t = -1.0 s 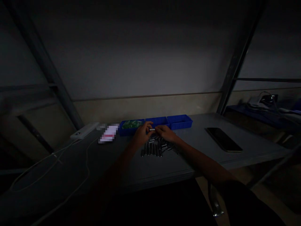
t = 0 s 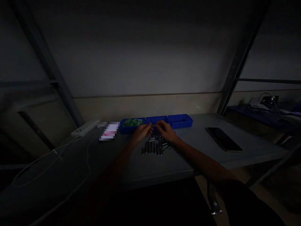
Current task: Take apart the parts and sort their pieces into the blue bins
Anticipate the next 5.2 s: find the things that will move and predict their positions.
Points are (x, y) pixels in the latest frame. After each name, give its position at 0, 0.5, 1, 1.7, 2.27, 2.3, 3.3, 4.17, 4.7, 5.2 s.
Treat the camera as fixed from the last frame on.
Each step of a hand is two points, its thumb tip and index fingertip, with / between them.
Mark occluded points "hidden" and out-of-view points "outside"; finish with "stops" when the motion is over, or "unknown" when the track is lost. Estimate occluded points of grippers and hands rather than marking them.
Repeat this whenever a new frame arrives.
small metal cylinder: (154, 127) (156, 127) (155, 128) (165, 123) hidden hidden hidden hidden hidden hidden
small metal cylinder: hidden hidden hidden (155, 135) (157, 129) (157, 129) (151, 126) (151, 128) stops
left hand: (152, 123)/(153, 130) (155, 128)/(154, 129) (155, 129)/(155, 131) (155, 135)/(154, 135) (154, 130)/(154, 129) (154, 129)/(154, 129) (149, 127)/(150, 125) (148, 125)/(148, 132) (150, 129)/(150, 131) (151, 128)/(151, 129)
right hand: (156, 126)/(156, 127) (156, 126)/(157, 130) (157, 127)/(157, 128) (165, 123)/(165, 122) (157, 125)/(158, 132) (157, 124)/(158, 133) (154, 128)/(154, 131) (150, 130)/(149, 130) (151, 133)/(150, 131) (153, 132)/(151, 130)

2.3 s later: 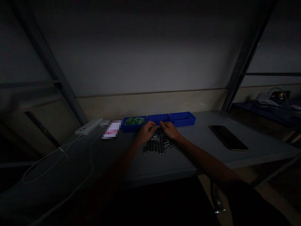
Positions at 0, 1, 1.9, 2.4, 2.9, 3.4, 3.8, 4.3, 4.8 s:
small metal cylinder: (158, 127) (152, 124) (152, 126) (152, 128) (153, 127) (154, 124) (155, 126) (156, 125) (165, 120)
left hand: (155, 127)/(155, 127) (150, 124)/(151, 123) (149, 123)/(149, 130) (151, 127)/(152, 129) (152, 126)/(152, 127) (152, 127)/(151, 127) (155, 127)/(153, 126) (157, 127)/(154, 126) (156, 131)/(156, 131)
right hand: (158, 122)/(160, 130) (155, 126)/(155, 129) (151, 128)/(150, 128) (153, 131)/(151, 129) (154, 130)/(152, 128) (154, 122)/(156, 128) (155, 124)/(157, 127) (157, 123)/(157, 126) (165, 120)/(164, 119)

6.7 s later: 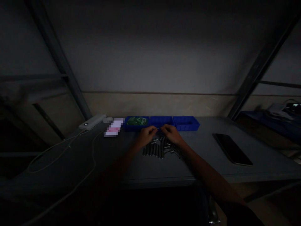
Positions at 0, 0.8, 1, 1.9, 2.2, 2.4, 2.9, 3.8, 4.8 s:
small metal cylinder: (159, 129) (166, 124) (178, 120) hidden hidden hidden hidden hidden hidden
small metal cylinder: hidden hidden hidden (161, 130) (169, 124) hidden hidden hidden hidden
small metal cylinder: hidden hidden hidden hidden hidden hidden (161, 130) (160, 129) (184, 121)
right hand: (162, 127)/(164, 132) (167, 124)/(166, 126) (177, 120)/(176, 120) (162, 127)/(165, 134) (168, 122)/(168, 127) (166, 124)/(167, 128) (162, 127)/(164, 132) (163, 127)/(164, 130) (182, 119)/(182, 121)

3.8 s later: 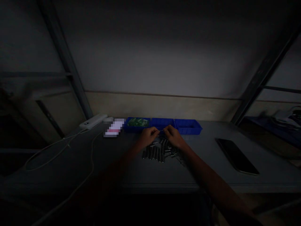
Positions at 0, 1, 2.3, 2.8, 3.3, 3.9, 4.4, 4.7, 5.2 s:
small metal cylinder: (161, 131) (186, 124) hidden hidden hidden hidden hidden hidden hidden
small metal cylinder: hidden hidden (162, 131) (168, 130) (188, 126) hidden hidden hidden hidden
left hand: (159, 132)/(159, 135) (157, 137)/(158, 136) (159, 131)/(159, 132) (159, 139)/(158, 138) (154, 141)/(154, 141) (157, 134)/(158, 128) (158, 134)/(160, 132) stops
right hand: (164, 129)/(165, 133) (184, 123)/(184, 124) (164, 129)/(164, 133) (170, 127)/(169, 130) (186, 125)/(187, 125) (165, 128)/(166, 131) (159, 132)/(160, 136) (161, 132)/(161, 133) (163, 130)/(163, 134)

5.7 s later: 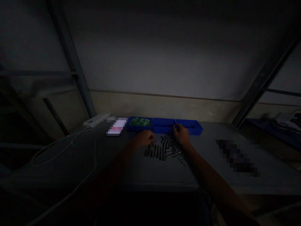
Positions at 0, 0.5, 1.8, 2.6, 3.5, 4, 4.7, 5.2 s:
small metal cylinder: hidden (156, 135) (161, 133) (160, 133) (160, 132) (171, 125) hidden hidden
small metal cylinder: hidden hidden hidden hidden hidden hidden (155, 140) (159, 131)
left hand: (154, 140)/(155, 141) (155, 136)/(156, 138) (159, 131)/(158, 138) (159, 129)/(158, 137) (159, 131)/(158, 136) (157, 143)/(154, 141) (155, 142)/(154, 140) (158, 132)/(159, 131)
right hand: (174, 127)/(174, 126) (164, 130)/(163, 132) (162, 130)/(159, 137) (159, 135)/(160, 134) (161, 133)/(161, 135) (170, 127)/(170, 127) (166, 130)/(166, 129) (162, 130)/(162, 137)

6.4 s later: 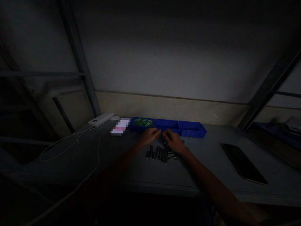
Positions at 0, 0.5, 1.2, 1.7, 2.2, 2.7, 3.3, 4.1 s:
small metal cylinder: (162, 133) (163, 132) (162, 133) (176, 128) hidden hidden hidden hidden
small metal cylinder: hidden hidden hidden (153, 146) (159, 135) (164, 132) (163, 132) (161, 134)
left hand: (161, 130)/(160, 136) (161, 131)/(161, 134) (159, 136)/(161, 135) (157, 145)/(153, 147) (159, 139)/(159, 138) (163, 132)/(162, 134) (162, 133)/(163, 132) (161, 132)/(159, 138)
right hand: (163, 134)/(163, 136) (163, 134)/(164, 138) (165, 132)/(165, 136) (176, 129)/(177, 128) (168, 131)/(167, 133) (164, 133)/(165, 138) (164, 133)/(165, 139) (162, 136)/(161, 134)

